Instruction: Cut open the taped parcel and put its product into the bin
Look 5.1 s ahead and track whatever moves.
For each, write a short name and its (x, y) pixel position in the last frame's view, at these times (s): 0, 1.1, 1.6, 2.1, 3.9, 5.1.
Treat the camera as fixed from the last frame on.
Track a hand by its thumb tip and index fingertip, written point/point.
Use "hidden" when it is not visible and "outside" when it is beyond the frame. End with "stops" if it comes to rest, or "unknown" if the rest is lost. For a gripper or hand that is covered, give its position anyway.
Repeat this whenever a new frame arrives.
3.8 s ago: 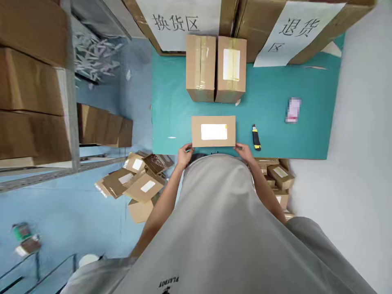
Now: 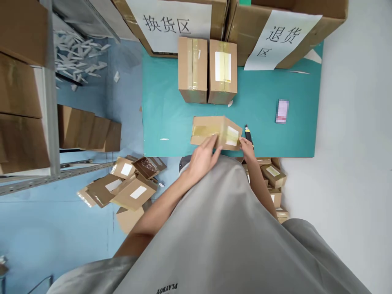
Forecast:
small taped cardboard parcel: (216, 132) (191, 133) (214, 128) (198, 125) (205, 137) (210, 137)
yellow and black utility knife: (248, 135) (248, 135) (248, 135) (248, 135) (248, 135) (207, 135)
taped cardboard box with plain top: (193, 69) (193, 69) (193, 69) (193, 69) (216, 72) (217, 70)
taped cardboard box with white label: (222, 72) (222, 72) (222, 72) (222, 72) (243, 73) (243, 70)
left hand: (219, 147)/(218, 134) (179, 141)/(178, 141) (194, 129)/(193, 127) (218, 144)/(221, 134) (212, 91)/(207, 87) (193, 144)/(190, 132)
right hand: (237, 135)/(232, 138) (182, 163)/(178, 146) (231, 127)/(235, 126) (209, 133)/(208, 137) (243, 96)/(249, 95) (205, 138)/(204, 134)

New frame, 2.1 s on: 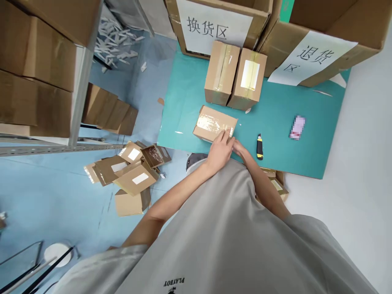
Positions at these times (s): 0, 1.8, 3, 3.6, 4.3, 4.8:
small taped cardboard parcel: (215, 125) (219, 138) (223, 138) (224, 138) (223, 138) (218, 140)
yellow and black utility knife: (260, 147) (260, 147) (222, 137) (215, 136) (254, 142) (258, 145)
taped cardboard box with plain top: (221, 73) (242, 78) stops
taped cardboard box with white label: (247, 79) (269, 84) stops
left hand: (232, 147)/(236, 138) (236, 96)/(231, 92) (208, 142)/(206, 130) (207, 143)/(207, 130) (206, 142)/(205, 130) (201, 141)/(200, 129)
right hand: (223, 135)/(221, 138) (264, 105)/(269, 106) (220, 138)/(218, 135) (212, 138)/(213, 134) (244, 140)/(243, 143) (255, 145)/(254, 145)

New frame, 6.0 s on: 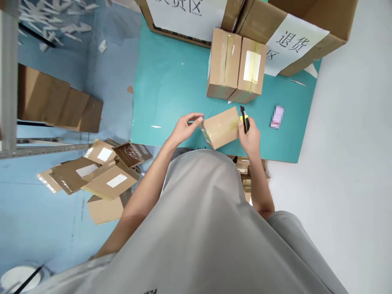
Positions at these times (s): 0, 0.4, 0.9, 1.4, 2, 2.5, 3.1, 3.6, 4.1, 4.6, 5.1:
small taped cardboard parcel: (221, 128) (223, 127) (223, 126) (224, 128) (227, 130) (226, 128) (228, 130) (229, 129) (227, 126) (228, 130) (226, 130)
yellow and black utility knife: (244, 120) (219, 139) (213, 139) (209, 139) (217, 148) (217, 145) (218, 148) (218, 147) (251, 134) (248, 142) (247, 142)
left hand: (202, 121)/(203, 117) (206, 124)/(204, 121) (207, 124)/(204, 121) (206, 126)/(205, 124) (209, 128)/(207, 127) (207, 126)/(206, 126) (208, 127)/(208, 126) (209, 127)/(209, 126) (210, 119)/(210, 115) (211, 145)/(211, 129) (212, 146)/(205, 138)
right hand: (239, 122)/(241, 119) (220, 142)/(218, 134) (215, 143)/(214, 136) (216, 144)/(215, 141) (224, 154)/(220, 151) (221, 150)/(218, 149) (223, 151)/(220, 151) (223, 151)/(219, 151) (247, 128)/(246, 135) (243, 137)/(243, 145) (243, 137)/(242, 144)

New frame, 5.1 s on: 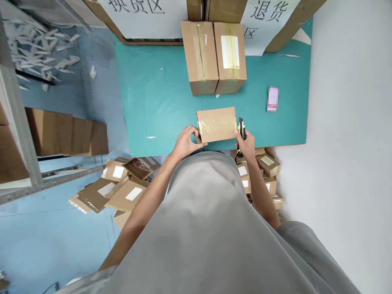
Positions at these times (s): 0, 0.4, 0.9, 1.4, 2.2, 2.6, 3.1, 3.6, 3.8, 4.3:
small taped cardboard parcel: (217, 125) (218, 125) (216, 122) (215, 122) (201, 130) (203, 130) (206, 128) stops
yellow and black utility knife: (241, 132) (241, 132) (239, 128) (237, 126) (228, 130) (230, 125) (199, 133) (194, 134) (194, 132) (189, 133)
left hand: (207, 145)/(197, 138) (222, 130)/(218, 114) (232, 129)/(235, 117) (233, 127)/(235, 117) (187, 135)/(188, 123) (187, 139)/(181, 128) (189, 137)/(186, 127) stops
right hand: (235, 128)/(237, 136) (237, 129)/(236, 134) (239, 131)/(237, 124) (236, 128)/(236, 125) (222, 124)/(226, 133) (225, 126)/(230, 135) (200, 134)/(198, 128) (194, 136)/(193, 132) (195, 135)/(194, 131) (193, 133)/(193, 133)

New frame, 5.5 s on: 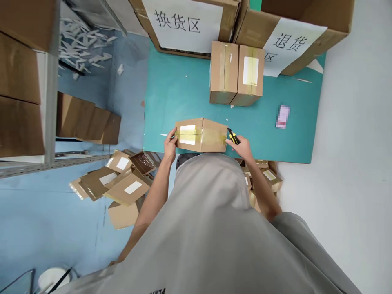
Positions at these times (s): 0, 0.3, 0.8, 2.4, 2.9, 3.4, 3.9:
small taped cardboard parcel: (201, 135) (211, 133) (220, 132) stops
yellow and black utility knife: (233, 137) (240, 134) (244, 126) (206, 146) (244, 138) (240, 134) (247, 140)
left hand: (178, 135)/(177, 128) (191, 135)/(187, 125) (201, 127)/(202, 122) (203, 127)/(202, 124) (227, 132)/(230, 128) (232, 137)/(236, 132) (233, 137)/(237, 131)
right hand: (225, 139)/(229, 144) (230, 133)/(233, 137) (238, 126)/(240, 126) (212, 154)/(208, 150) (241, 140)/(242, 134) (240, 139)/(241, 128) (247, 148)/(247, 143)

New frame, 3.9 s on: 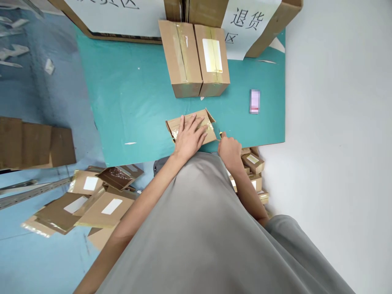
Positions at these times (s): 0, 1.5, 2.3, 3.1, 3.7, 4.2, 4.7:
small taped cardboard parcel: (191, 129) (183, 134) (183, 131) (185, 131) (186, 144) stops
green and white product box: hidden (187, 134) (187, 134) (194, 131) (189, 121) (175, 111) (175, 115)
left hand: (207, 134)/(210, 127) (174, 141)/(159, 125) (175, 149)/(168, 134) (180, 136)/(185, 124) (176, 138)/(175, 119) (177, 135)/(155, 114) (145, 107)/(143, 118)
right hand: (223, 143)/(223, 138) (209, 130)/(208, 121) (208, 120)/(214, 111) (213, 134)/(207, 125) (207, 122)/(205, 114) (188, 94)/(193, 89) (190, 128)/(187, 96)

